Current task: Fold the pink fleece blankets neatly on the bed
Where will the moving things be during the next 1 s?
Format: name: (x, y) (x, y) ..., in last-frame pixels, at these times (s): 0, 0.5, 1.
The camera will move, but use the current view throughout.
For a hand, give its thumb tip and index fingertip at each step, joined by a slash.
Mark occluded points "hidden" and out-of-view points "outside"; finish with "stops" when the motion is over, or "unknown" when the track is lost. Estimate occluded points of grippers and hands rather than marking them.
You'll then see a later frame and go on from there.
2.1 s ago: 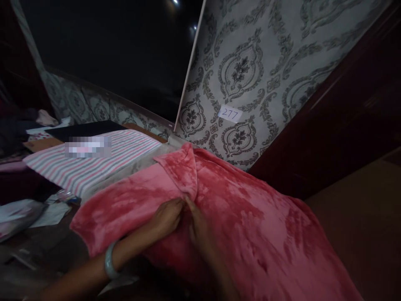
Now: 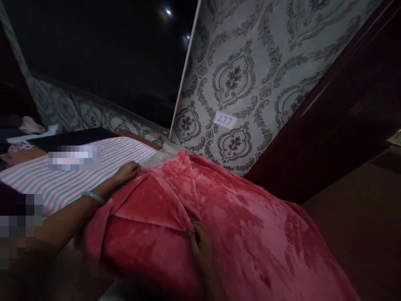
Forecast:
left hand: (142, 171)/(142, 172) (158, 168)/(158, 171) (126, 154)/(127, 153)

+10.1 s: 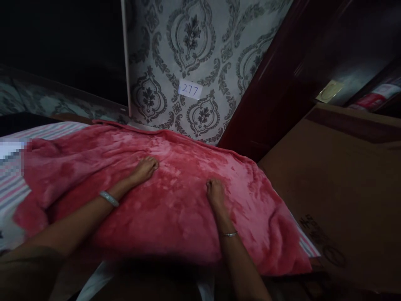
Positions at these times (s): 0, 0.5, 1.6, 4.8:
pink fleece blanket: (166, 192) (164, 189) (166, 192) (162, 201)
left hand: (155, 166)/(156, 170) (161, 159)/(162, 159) (147, 176)/(147, 178) (53, 129)/(61, 131)
right hand: (208, 184)/(206, 187) (216, 174)/(212, 175) (211, 196)/(207, 198) (232, 194)/(234, 197)

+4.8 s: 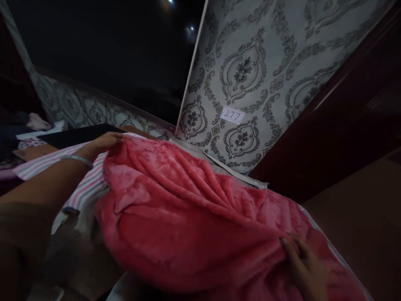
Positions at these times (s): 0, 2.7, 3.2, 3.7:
pink fleece blanket: (200, 222) (219, 156) (203, 194) (216, 202)
right hand: (282, 238)/(282, 241) (372, 244)/(373, 252) (271, 262)/(266, 260) (328, 264)/(316, 252)

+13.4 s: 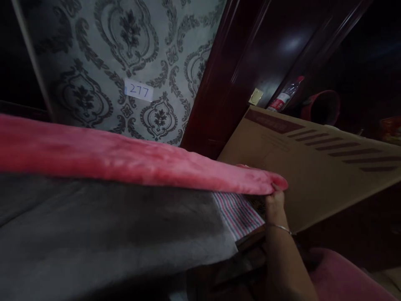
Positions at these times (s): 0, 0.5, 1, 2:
pink fleece blanket: hidden (110, 198) (98, 195) (53, 202)

